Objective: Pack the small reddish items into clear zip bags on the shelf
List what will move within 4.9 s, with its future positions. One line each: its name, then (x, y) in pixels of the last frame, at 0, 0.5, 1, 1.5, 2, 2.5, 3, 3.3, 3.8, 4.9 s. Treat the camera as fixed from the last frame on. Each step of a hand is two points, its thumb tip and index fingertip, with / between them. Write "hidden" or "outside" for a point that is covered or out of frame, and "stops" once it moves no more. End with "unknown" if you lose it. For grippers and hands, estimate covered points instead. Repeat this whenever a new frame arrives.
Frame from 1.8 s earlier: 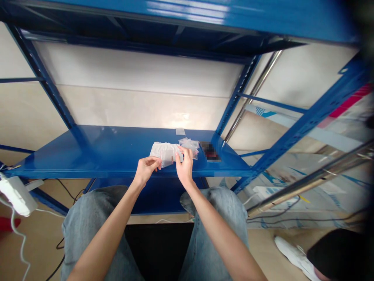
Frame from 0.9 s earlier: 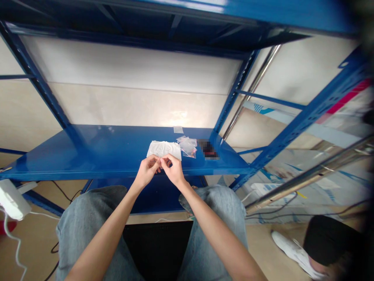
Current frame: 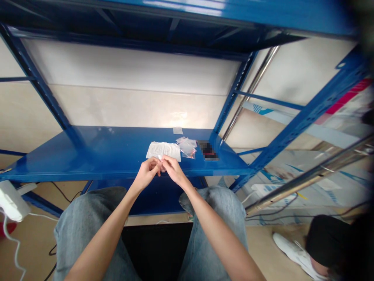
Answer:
clear zip bag: (161, 162) (160, 160) (160, 163) (159, 162) (159, 157) (150, 155) (158, 151) (173, 141) (166, 137) (167, 144)
left hand: (163, 162)/(161, 166) (161, 161)/(160, 165) (161, 160)/(161, 167) (157, 164)/(154, 171) (156, 164)/(153, 171) (142, 152)/(141, 157) (141, 151)/(145, 157) (154, 161)/(158, 160) (162, 168)/(166, 161) (163, 170)/(167, 162)
right hand: (161, 159)/(163, 167) (161, 160)/(161, 164) (162, 159)/(162, 166) (161, 165)/(163, 166) (166, 162)/(165, 156) (162, 156)/(159, 152) (166, 155)/(166, 153) (180, 144)/(180, 144) (170, 136)/(169, 137) (170, 141)/(167, 141)

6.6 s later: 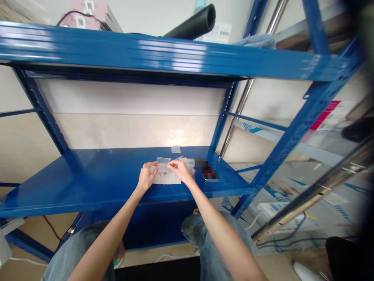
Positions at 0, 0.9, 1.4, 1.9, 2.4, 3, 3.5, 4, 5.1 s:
clear zip bag: (164, 165) (162, 166) (161, 166) (162, 166) (152, 157) (128, 164) (129, 171) stops
clear zip bag: hidden hidden hidden hidden hidden (184, 166) (183, 165) (181, 169) (157, 179)
left hand: (158, 167)/(159, 163) (160, 166)/(160, 168) (159, 168)/(159, 168) (159, 167)/(159, 168) (151, 162)/(151, 163) (133, 168)/(134, 166) (135, 171)/(134, 175) (163, 189)/(163, 190) (157, 178)/(156, 185)
right hand: (168, 165)/(167, 167) (168, 167)/(166, 165) (168, 167)/(166, 168) (168, 166)/(167, 167) (172, 165)/(169, 160) (185, 166)/(186, 162) (185, 165)/(186, 163) (183, 162)/(183, 163) (159, 179)/(156, 180)

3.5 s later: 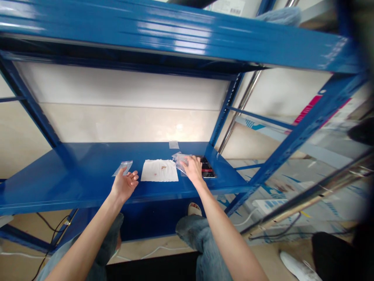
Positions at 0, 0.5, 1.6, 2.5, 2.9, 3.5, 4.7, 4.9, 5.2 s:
clear zip bag: (181, 162) (178, 166) (153, 178) (153, 179) (154, 178) (153, 174) stops
left hand: (130, 168)/(129, 172) (159, 188)/(159, 189) (153, 177)/(152, 183) (154, 178)/(158, 178) (154, 179)/(156, 183) (149, 179)/(148, 185) (142, 170)/(143, 175) stops
right hand: (183, 162)/(184, 159) (181, 159)/(181, 161) (155, 178)/(152, 178) (153, 177)/(153, 178) (152, 180)/(153, 181) (157, 180)/(159, 178) (163, 170)/(163, 167) (158, 172)/(156, 175) (160, 171)/(159, 172)

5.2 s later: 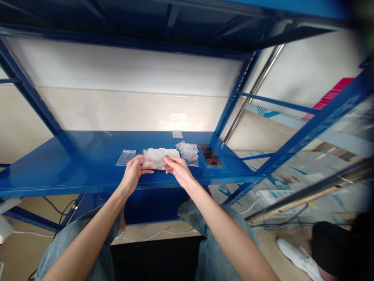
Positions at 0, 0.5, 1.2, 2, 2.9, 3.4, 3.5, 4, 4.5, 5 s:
clear zip bag: (155, 159) (173, 149) (172, 147) (168, 147) (168, 148) (166, 150) (163, 150) (165, 150) (168, 149) (168, 148)
left hand: (144, 155)/(147, 159) (159, 171)/(164, 168) (165, 178)/(169, 167) (164, 175)/(165, 166) (164, 174)/(164, 161) (162, 158)/(157, 144) (162, 156)/(157, 143) (163, 159)/(159, 144) stops
right hand: (164, 158)/(163, 160) (181, 146)/(181, 149) (177, 143)/(176, 145) (165, 142)/(165, 141) (173, 145)/(170, 147) (172, 146)/(168, 147) (172, 146)/(168, 147) (173, 148)/(172, 148) (171, 152)/(169, 152) (173, 150)/(168, 151)

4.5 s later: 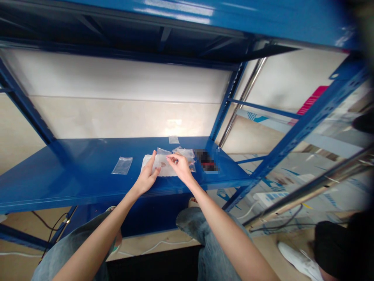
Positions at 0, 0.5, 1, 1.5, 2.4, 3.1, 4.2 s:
clear zip bag: (165, 155) (165, 154) (165, 154) (155, 161) (112, 167) stops
clear zip bag: hidden hidden hidden (186, 157) (183, 155) (156, 171) (155, 173)
left hand: (160, 167)/(156, 151) (159, 167)/(156, 152) (161, 168)/(158, 153) (155, 163)/(155, 164) (128, 162)/(137, 160) (152, 171)/(154, 174) (156, 172)/(157, 176)
right hand: (168, 158)/(166, 158) (169, 156)/(165, 157) (170, 155)/(165, 156) (163, 159)/(160, 163) (185, 160)/(183, 156) (161, 168)/(157, 171) (157, 170)/(157, 176)

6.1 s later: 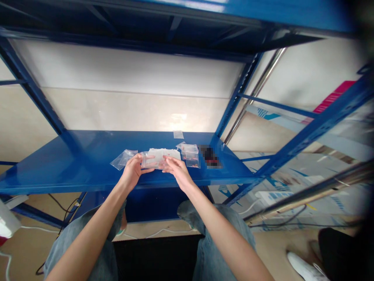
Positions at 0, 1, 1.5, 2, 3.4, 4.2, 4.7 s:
clear zip bag: (153, 160) (175, 145) (171, 148) (168, 150) (162, 151) (126, 155) (130, 153)
left hand: (144, 158)/(143, 159) (158, 168)/(162, 163) (161, 172)/(164, 163) (161, 172)/(165, 165) (161, 158)/(156, 144) (130, 155)/(135, 150) (136, 155)/(141, 151)
right hand: (166, 159)/(163, 157) (182, 146)/(182, 142) (177, 148)/(174, 147) (172, 148)/(169, 148) (173, 147)/(173, 148) (190, 156)/(189, 152) (193, 147)/(192, 148)

